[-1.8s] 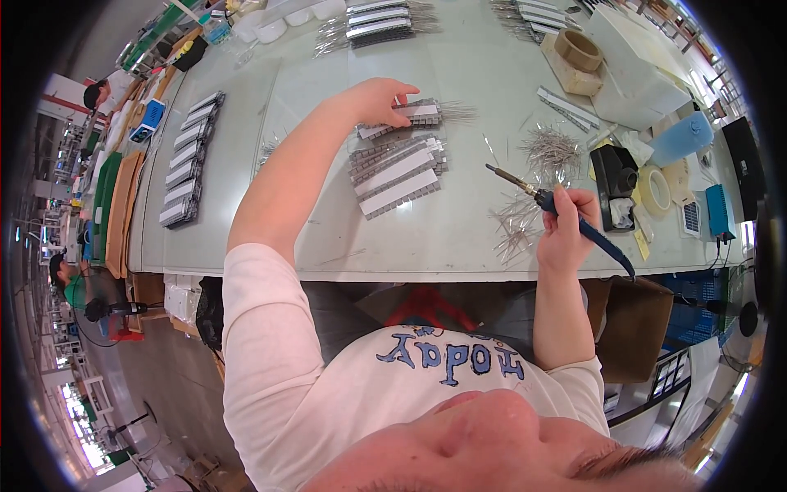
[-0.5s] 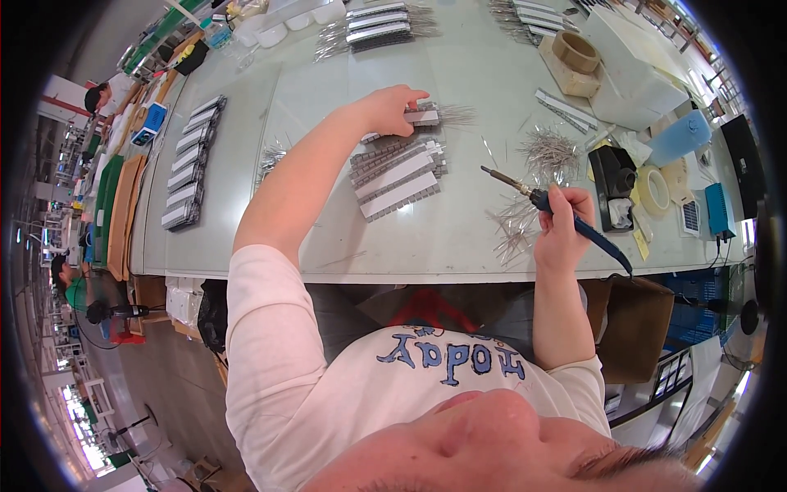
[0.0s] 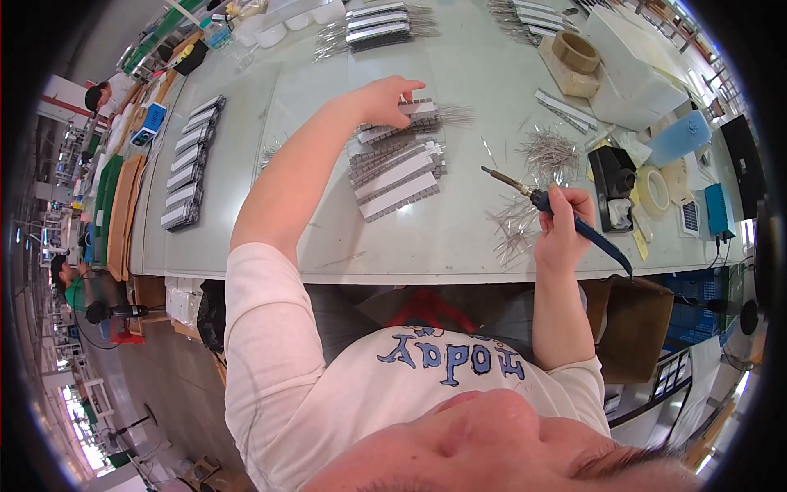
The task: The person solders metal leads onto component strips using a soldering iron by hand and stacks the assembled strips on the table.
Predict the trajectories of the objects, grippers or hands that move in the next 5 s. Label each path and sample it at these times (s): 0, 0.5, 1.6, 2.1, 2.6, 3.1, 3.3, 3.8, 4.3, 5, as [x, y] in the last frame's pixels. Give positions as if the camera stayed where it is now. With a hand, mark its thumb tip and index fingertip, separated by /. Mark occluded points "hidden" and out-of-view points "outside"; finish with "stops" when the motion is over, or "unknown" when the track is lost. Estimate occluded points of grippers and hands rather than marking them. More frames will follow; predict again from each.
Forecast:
blue soldering iron: [552, 208] [552, 208] [555, 208] [551, 207] [544, 182] [453, 108] [434, 106] stops
gray and white component strip with leads: [411, 111] [407, 117] [404, 118] [397, 122] [394, 121] stops
left hand: [403, 122]/[424, 88] [397, 133]/[408, 90] [384, 136]/[398, 98] [366, 145]/[380, 106] [354, 145]/[355, 107] [365, 141]/[365, 107] [365, 142]/[365, 110] [362, 146]/[362, 113] [361, 144]/[364, 117] [357, 132]/[364, 108]
right hand: [554, 188]/[560, 199] [555, 189]/[560, 198] [558, 188]/[564, 199] [554, 187]/[560, 198] [536, 161]/[536, 160] [430, 125]/[436, 81] [416, 134]/[413, 85] [423, 131]/[409, 90] stops

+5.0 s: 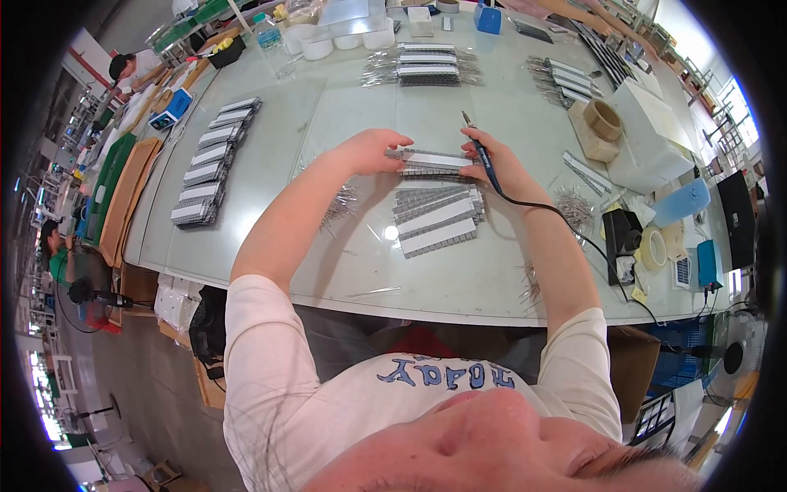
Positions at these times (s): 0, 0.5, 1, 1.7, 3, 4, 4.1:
left hand: [400, 166]/[410, 144] [401, 168]/[415, 147] [402, 159]/[422, 134] [406, 179]/[418, 142] [409, 183]/[420, 152] stops

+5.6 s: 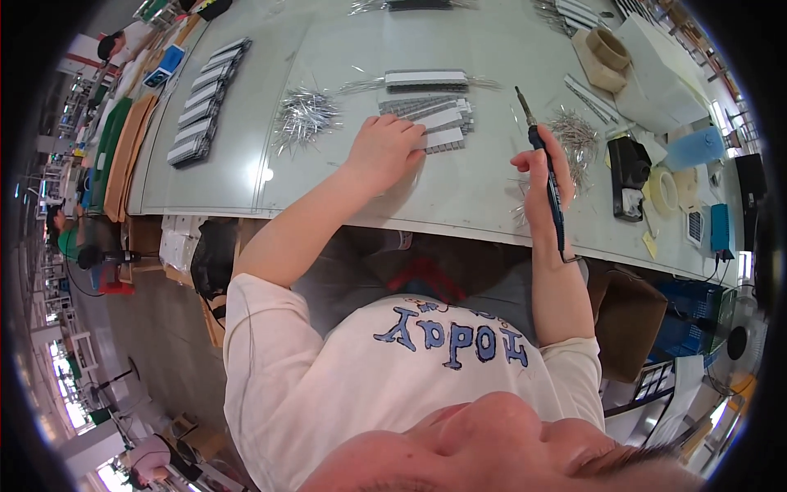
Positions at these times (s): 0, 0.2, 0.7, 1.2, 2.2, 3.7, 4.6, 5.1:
blue soldering iron: [545, 164] [543, 162] [534, 166] [487, 193] [467, 220] [582, 190] [555, 220] [551, 218]
gray and white component strip: [430, 140] [434, 139] [446, 177] [436, 192] [436, 192] [436, 192] [450, 192] [449, 191]
thin metal lead: hidden hidden [353, 202] [378, 202] [385, 200] [369, 194] [369, 198] [369, 202]
left hand: [415, 155]/[419, 132] [421, 160]/[426, 139] [444, 243]/[450, 186] [387, 239]/[371, 201] [395, 247]/[385, 203] [505, 245]/[510, 198] [458, 246]/[459, 199] [459, 245]/[461, 200]
right hand: [535, 152]/[538, 129] [530, 151]/[534, 129] [519, 155]/[523, 133] [470, 188]/[474, 166] [441, 211]/[452, 213] [581, 175]/[586, 180] [532, 204]/[547, 208] [527, 204]/[543, 206]

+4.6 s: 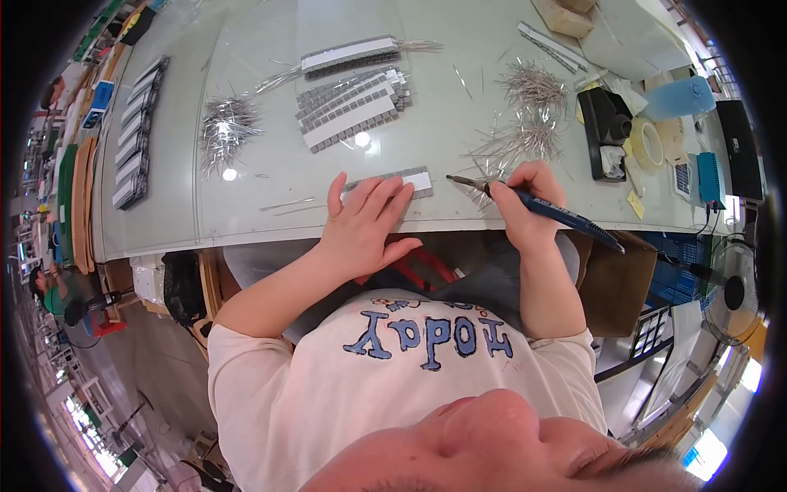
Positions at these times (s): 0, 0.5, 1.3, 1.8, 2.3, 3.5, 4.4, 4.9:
blue soldering iron: [523, 199] [517, 198] [511, 198] [528, 165] [520, 161] [546, 146] [538, 141] [532, 138]
gray and white component strip: [391, 186] [391, 185] [386, 186] [383, 186] [379, 218] [348, 54] stops
gray and white component strip: [350, 123] [350, 123] [350, 123] [350, 123] [350, 123] [361, 118] [357, 117] [387, 169]
thin metal lead: [461, 171] [461, 171] [461, 171] [450, 171] [445, 200] hidden hidden hidden
right hand: [492, 184]/[511, 186] [487, 184]/[506, 185] [479, 184]/[498, 186] [514, 149]/[528, 156] [513, 144]/[525, 149] [544, 127]/[555, 138] [535, 121]/[546, 132] [535, 121]/[546, 131]

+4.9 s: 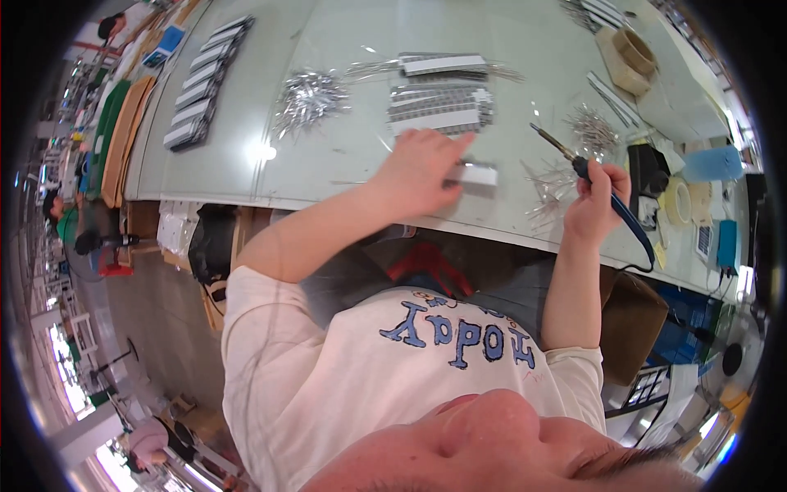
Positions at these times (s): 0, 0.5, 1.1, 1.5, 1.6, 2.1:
blue soldering iron: [590, 176] [537, 195] [487, 220] stops
thin metal lead: [349, 183] [371, 185] [406, 193] stops
left hand: [455, 185]/[470, 135] [391, 228]/[375, 186] [406, 239]/[399, 194] unknown
right hand: [595, 162]/[602, 172] [528, 177]/[543, 184] [460, 207]/[478, 209] stops

